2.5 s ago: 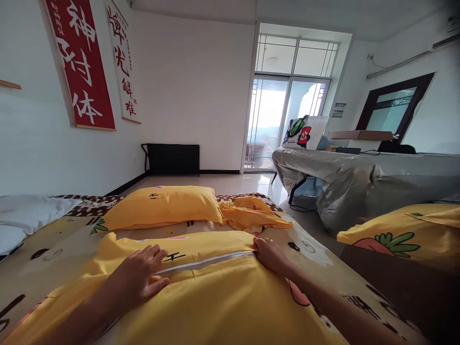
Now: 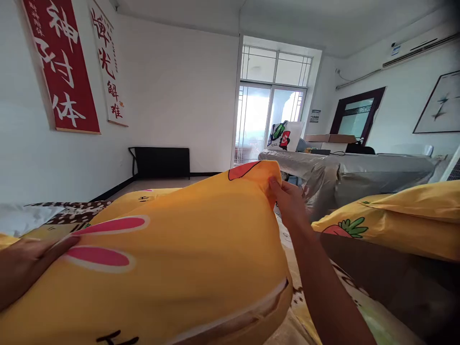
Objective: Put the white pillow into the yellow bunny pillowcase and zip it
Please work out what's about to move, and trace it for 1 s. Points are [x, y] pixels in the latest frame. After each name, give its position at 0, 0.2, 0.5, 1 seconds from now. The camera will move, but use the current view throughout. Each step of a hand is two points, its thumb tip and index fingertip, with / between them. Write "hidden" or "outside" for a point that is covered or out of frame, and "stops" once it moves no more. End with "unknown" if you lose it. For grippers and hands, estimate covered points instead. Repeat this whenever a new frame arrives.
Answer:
yellow bunny pillowcase: [158, 261] [157, 265] [153, 256] [177, 243]
white pillow: hidden [225, 317] [254, 303] [261, 285]
right hand: [267, 178]/[271, 194] [265, 185]/[265, 200] [264, 178]/[267, 192] [269, 189]/[274, 205]

